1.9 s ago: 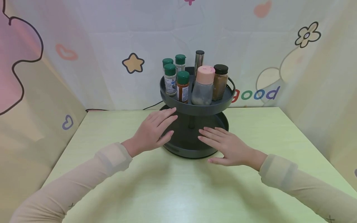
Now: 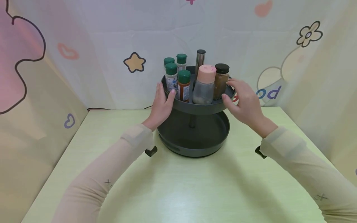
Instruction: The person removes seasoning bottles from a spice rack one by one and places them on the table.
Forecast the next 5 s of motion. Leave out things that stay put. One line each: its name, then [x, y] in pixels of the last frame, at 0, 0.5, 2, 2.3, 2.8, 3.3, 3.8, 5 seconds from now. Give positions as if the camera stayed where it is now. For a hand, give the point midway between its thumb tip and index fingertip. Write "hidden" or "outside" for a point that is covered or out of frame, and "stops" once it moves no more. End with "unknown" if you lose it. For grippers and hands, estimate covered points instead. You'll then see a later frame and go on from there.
brown spice jar with black lid: [221, 82] [221, 82] [220, 81] [220, 81] [221, 80] [223, 76] [226, 73] [233, 70]
right hand: [224, 91] [224, 81] [218, 79] [217, 79] [218, 78] [221, 74] [225, 70] [232, 67]

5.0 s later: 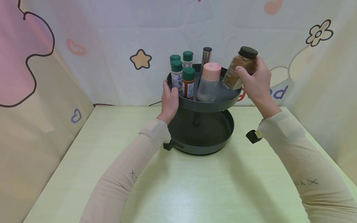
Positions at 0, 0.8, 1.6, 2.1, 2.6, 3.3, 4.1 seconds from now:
brown spice jar with black lid: [240, 68] [230, 77] [221, 90] [218, 98] [213, 107] [208, 121] [204, 134]
right hand: [239, 65] [228, 74] [222, 87] [219, 93] [214, 104] [210, 117] [206, 130]

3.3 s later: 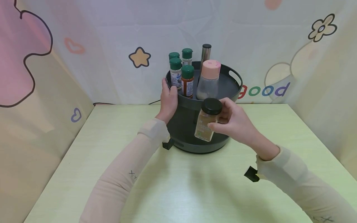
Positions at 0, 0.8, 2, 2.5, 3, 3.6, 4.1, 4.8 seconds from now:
brown spice jar with black lid: [208, 120] [204, 133] [198, 150] [196, 153] [195, 155] [196, 156] stops
right hand: [210, 116] [206, 128] [198, 146] [197, 149] stops

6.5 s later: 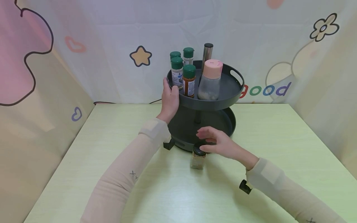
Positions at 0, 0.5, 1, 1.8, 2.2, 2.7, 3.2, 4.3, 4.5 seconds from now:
right hand: [198, 138] [200, 134] [202, 129] [207, 117] [211, 109] [215, 100] [218, 91] [218, 80] [218, 79]

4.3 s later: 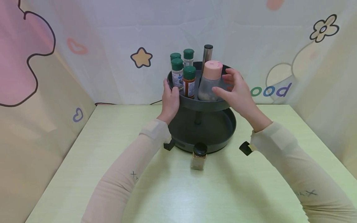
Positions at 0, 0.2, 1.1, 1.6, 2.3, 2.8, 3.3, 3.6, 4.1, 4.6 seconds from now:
translucent bottle with pink cap: [210, 81] [210, 81] [210, 81] [210, 81] [211, 81] [210, 81] [211, 81] [212, 80] [213, 79] [216, 77]
right hand: [218, 81] [218, 80] [214, 78] [212, 78] [210, 82] [210, 83] [211, 82] [211, 81] [213, 79] [214, 76]

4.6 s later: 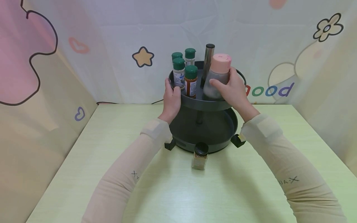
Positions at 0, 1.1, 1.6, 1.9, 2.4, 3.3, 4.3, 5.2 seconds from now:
translucent bottle with pink cap: [218, 76] [222, 71] [226, 68] [229, 70] [231, 74] [233, 91] [231, 109] [229, 122]
right hand: [216, 76] [220, 70] [223, 68] [226, 69] [228, 73] [230, 89] [228, 106] [226, 120]

